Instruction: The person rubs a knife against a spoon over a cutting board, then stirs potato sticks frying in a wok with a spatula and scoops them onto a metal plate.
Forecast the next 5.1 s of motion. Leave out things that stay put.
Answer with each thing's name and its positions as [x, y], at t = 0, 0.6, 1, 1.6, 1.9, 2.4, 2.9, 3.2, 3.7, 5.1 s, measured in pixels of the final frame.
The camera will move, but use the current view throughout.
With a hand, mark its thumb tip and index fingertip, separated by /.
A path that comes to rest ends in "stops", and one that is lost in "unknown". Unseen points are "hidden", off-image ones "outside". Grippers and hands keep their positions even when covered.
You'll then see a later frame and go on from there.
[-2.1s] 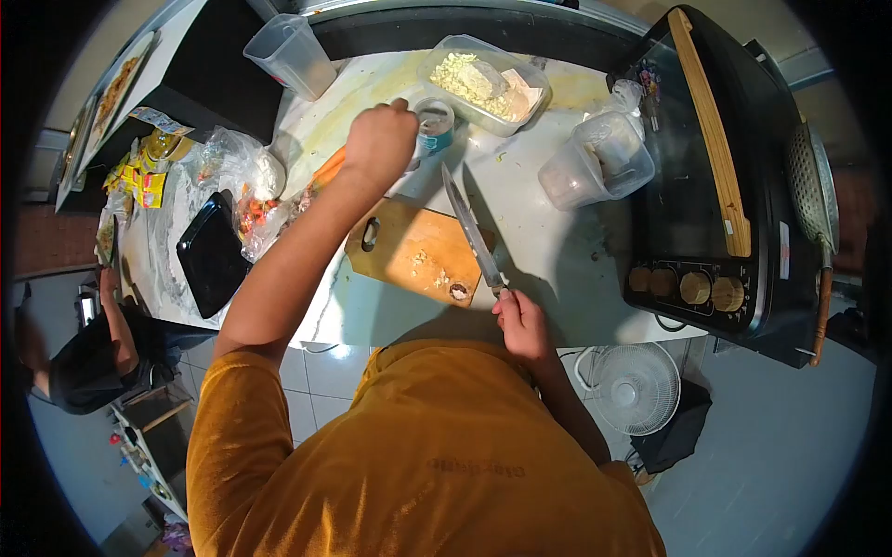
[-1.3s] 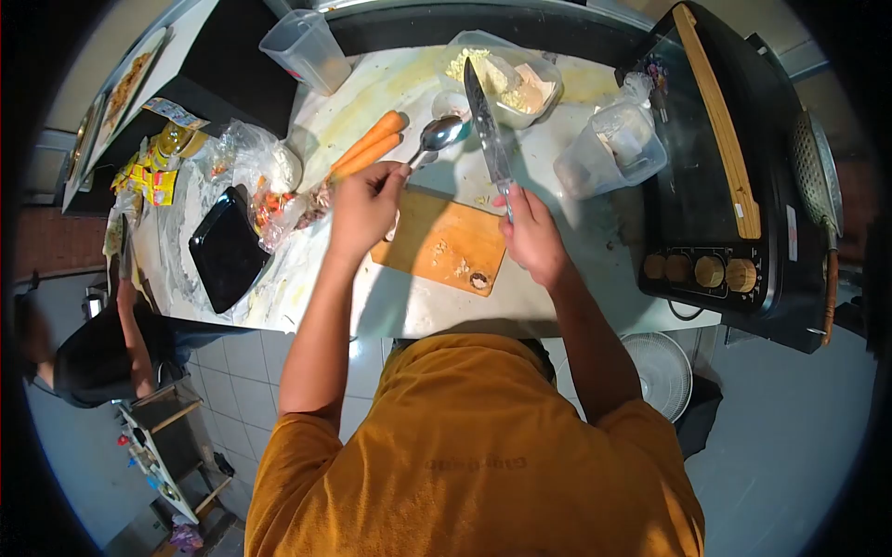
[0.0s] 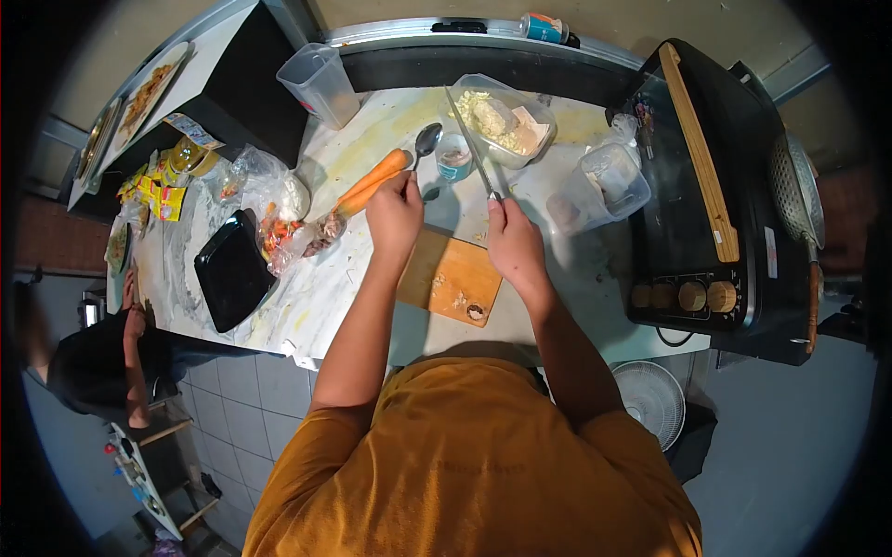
large steel kitchen knife: [472, 149] [481, 185] [471, 255] [471, 246] [474, 258] [480, 256] [480, 256] hidden hidden hidden
metal spoon: [422, 148] [415, 190] [393, 288] [401, 276] [398, 283] [397, 295] [397, 295] hidden hidden hidden
left hand: [412, 178]/[412, 178] [395, 221]/[395, 219] [380, 314]/[379, 312] [396, 306]/[389, 300] [396, 322]/[388, 309] [417, 438]/[415, 430] [526, 547]/[526, 541] outside outside [114, 460]/[119, 463]
right hand: [493, 204]/[494, 216] [509, 247]/[513, 249] [503, 308]/[507, 304] [493, 317]/[496, 294] [498, 342]/[503, 322] [485, 469]/[489, 470] outside outside outside [113, 428]/[114, 425]

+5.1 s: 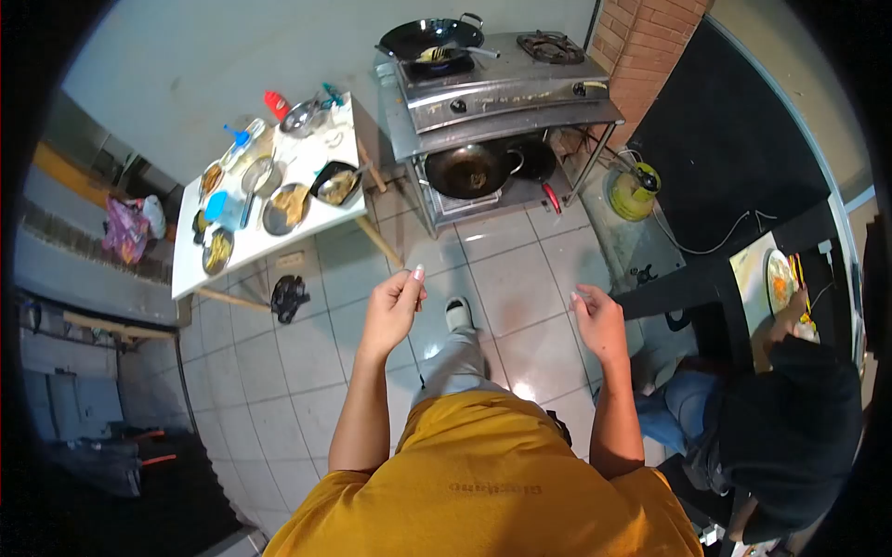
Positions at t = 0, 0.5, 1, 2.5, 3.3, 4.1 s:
slotted metal spatula: [467, 50] [467, 50] [463, 45] [452, 8] [442, 18] [463, 18]
left hand: [419, 271]/[421, 299] [409, 76]/[413, 90] [401, 56]/[403, 64] [370, 51]/[372, 57] [377, 47]/[379, 53] [445, 89]/[443, 104]
right hand: [578, 294]/[578, 291] [525, 93]/[532, 93] [478, 52]/[481, 43] [458, 1]/[467, 2] [450, 13]/[457, 15] [479, 15]/[481, 15]

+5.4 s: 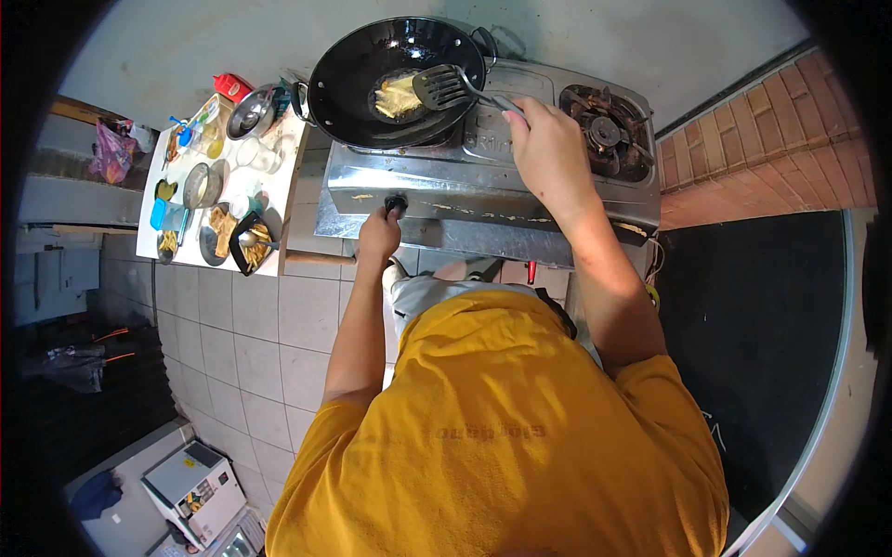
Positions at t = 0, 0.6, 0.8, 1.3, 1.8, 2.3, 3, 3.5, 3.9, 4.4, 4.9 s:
slotted metal spatula: [481, 95] [481, 96] [469, 92] [426, 116] [403, 161] [425, 144] [431, 65] [444, 92] [441, 73] [418, 50] [450, 43]
left hand: [396, 207]/[389, 218] [397, 208]/[389, 218] [390, 213]/[383, 224] [284, 224]/[291, 236] [258, 284]/[266, 288] [287, 248]/[292, 258] [268, 149]/[273, 161] [268, 112]/[272, 120] [272, 99]/[277, 106] [265, 96]/[271, 103] [258, 92]/[263, 100]
right hand: [510, 113]/[522, 116] [511, 112]/[523, 115] [499, 108]/[511, 108] [453, 139]/[464, 121] [421, 189]/[444, 166] [463, 190]/[478, 171] [457, 74]/[455, 69] [478, 78]/[483, 80] [477, 41]/[475, 56] [443, 12]/[458, 37] [488, 13]/[476, 29]

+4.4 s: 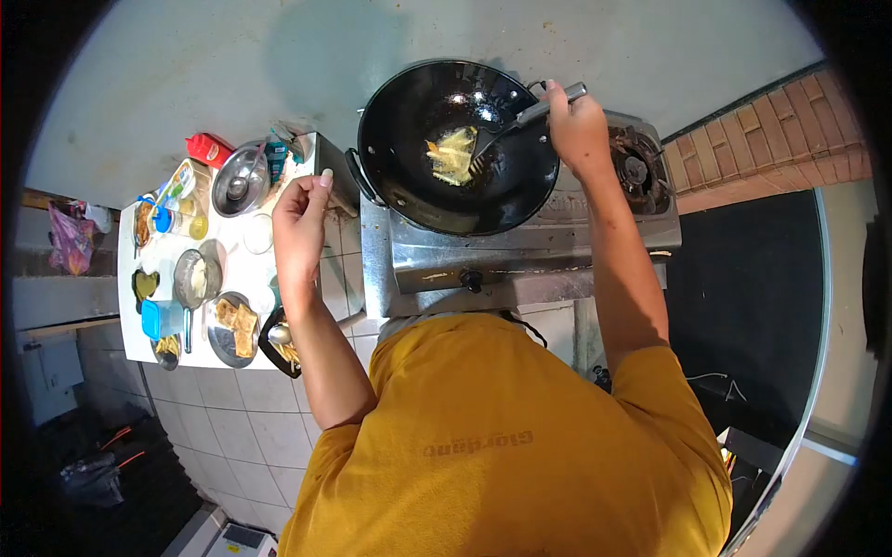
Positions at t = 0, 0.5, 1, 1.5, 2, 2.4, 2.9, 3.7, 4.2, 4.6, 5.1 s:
slotted metal spatula: [519, 121] [550, 115] [508, 129] [558, 115] [552, 123] [550, 113] [502, 91] [493, 132] [533, 111] [508, 112] [526, 102]
left hand: [326, 177]/[330, 185] [315, 173]/[320, 182] [327, 163]/[330, 171] [312, 170]/[317, 179] [331, 181]/[335, 190] [346, 170]/[350, 182] [319, 187]/[326, 198] [318, 181]/[324, 191] [316, 184]/[321, 194] [310, 191]/[314, 199] [309, 190]/[314, 198]
right hand: [557, 84]/[559, 109] [598, 90]/[578, 103] [542, 100]/[527, 114] [610, 101]/[588, 108] [581, 101]/[584, 123] [550, 98]/[565, 103] [516, 74]/[522, 87] [508, 130]/[517, 132] [551, 90]/[556, 99] [518, 88]/[527, 102] [531, 80]/[540, 90]

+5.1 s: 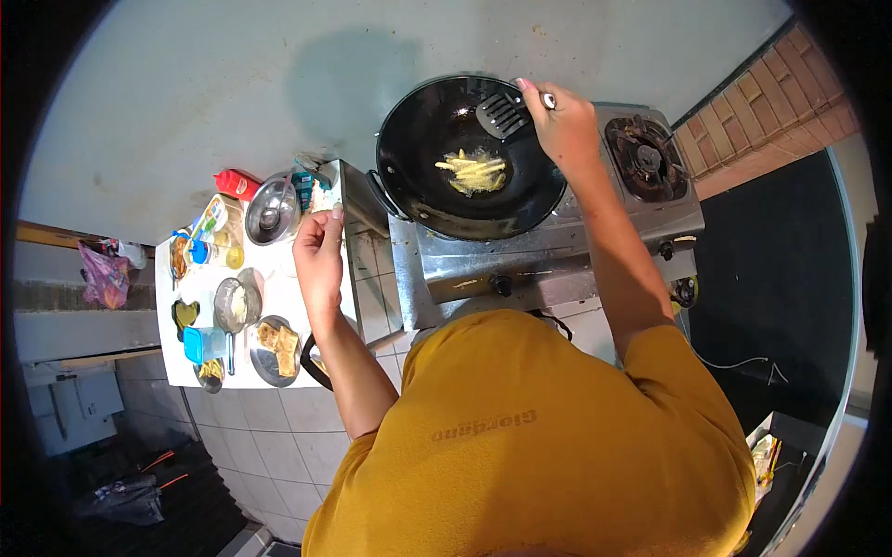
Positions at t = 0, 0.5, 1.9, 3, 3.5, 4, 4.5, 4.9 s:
slotted metal spatula: [523, 106] [492, 142] [516, 136] [519, 115] [483, 123] [535, 119] [502, 101] [491, 108]
left hand: [335, 211]/[341, 219] [331, 213]/[337, 218] [335, 213]/[340, 222] [340, 216]/[345, 222] [331, 221]/[336, 228] [336, 215]/[343, 221] [358, 216]/[361, 225] [363, 215]/[367, 224]
right hand: [522, 85]/[534, 92] [503, 129]/[513, 130] [535, 130]/[537, 137] [526, 103]/[538, 110] [482, 115]/[494, 109] [539, 98]/[555, 111] [504, 97]/[515, 94] [495, 107]/[508, 103]

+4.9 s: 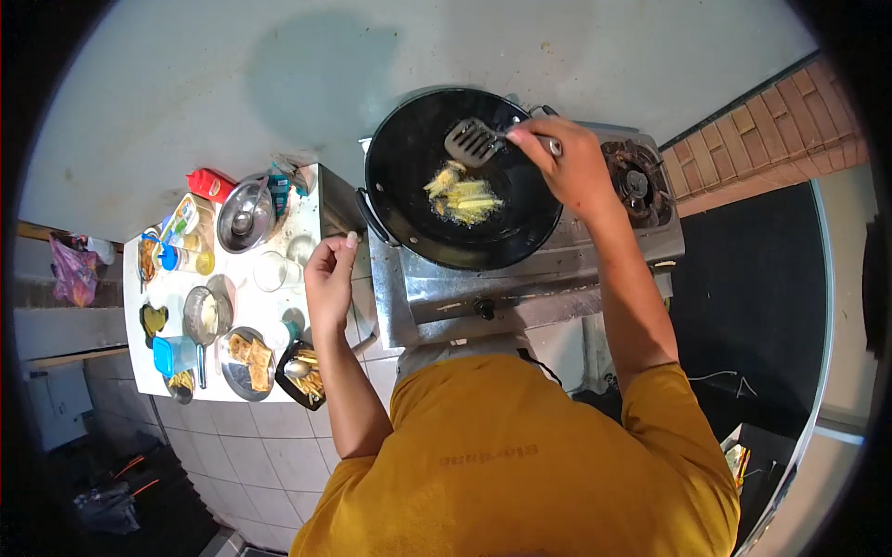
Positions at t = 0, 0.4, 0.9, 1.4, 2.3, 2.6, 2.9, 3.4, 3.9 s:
slotted metal spatula: [503, 138] [501, 145] [504, 138] [518, 137] [538, 154] [534, 159] [525, 169] [510, 159] [523, 166]
bunch of potato sticks: [463, 195] [462, 202] [465, 211] [484, 198] [489, 193] [484, 207] [485, 208] [492, 198] [476, 210]
left hand: [351, 239]/[354, 247] [342, 233]/[346, 240] [330, 244]/[336, 251] [327, 249]/[333, 254] [333, 253]/[339, 261] [334, 255]/[340, 262] [341, 248]/[348, 257] [333, 244]/[339, 252] [328, 239]/[335, 249]
right hand: [510, 139]/[521, 133] [517, 147]/[523, 138] [519, 132]/[525, 130] [520, 128]/[529, 130] [540, 153]/[546, 148] [541, 156]/[546, 154] [530, 158]/[536, 156] [510, 158]/[520, 157] [535, 162]/[538, 162]

